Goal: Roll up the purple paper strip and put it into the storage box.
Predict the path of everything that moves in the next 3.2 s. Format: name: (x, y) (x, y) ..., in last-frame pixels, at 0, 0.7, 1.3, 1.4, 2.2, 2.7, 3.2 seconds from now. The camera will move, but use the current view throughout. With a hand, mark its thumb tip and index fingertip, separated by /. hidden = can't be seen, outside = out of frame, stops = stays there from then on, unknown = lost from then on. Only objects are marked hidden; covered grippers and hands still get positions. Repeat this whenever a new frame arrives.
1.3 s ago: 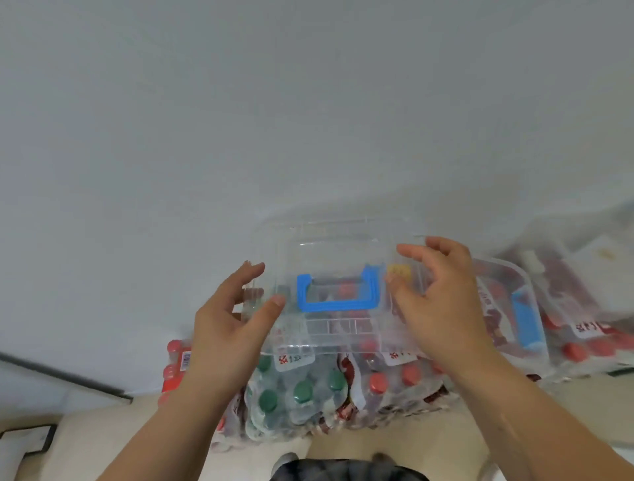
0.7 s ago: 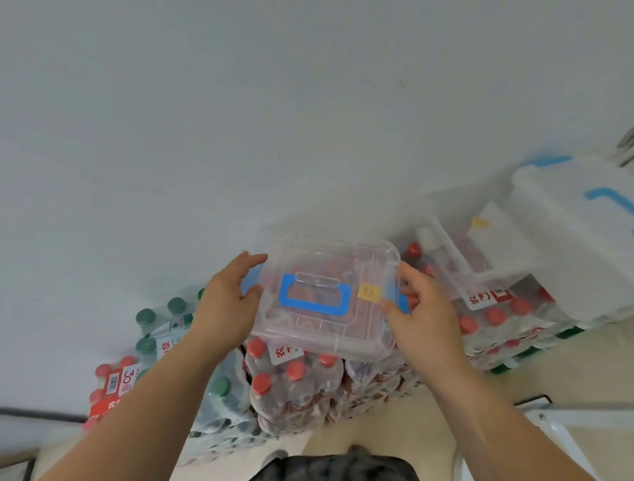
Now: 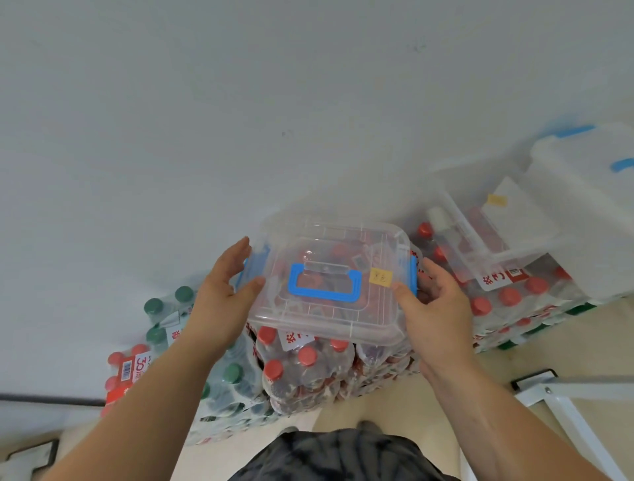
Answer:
clear plastic lid with blue handle: (332, 281) (330, 286) (328, 284) (328, 281) (338, 271) (377, 280) (402, 258)
small clear storage box with blue latches: (332, 290) (328, 296) (326, 293) (326, 291) (337, 280) (377, 288) (403, 268)
left hand: (260, 278)/(247, 239) (260, 294)/(251, 263) (259, 285)/(237, 259) (260, 281)/(244, 257) (271, 262)/(261, 241) (336, 293)/(306, 253) (373, 296)/(337, 245)
right hand: (395, 282)/(415, 255) (395, 289)/(410, 262) (390, 285)/(401, 264) (389, 282)/(397, 263) (384, 295)/(414, 257) (438, 310)/(464, 276) (427, 309)/(470, 282)

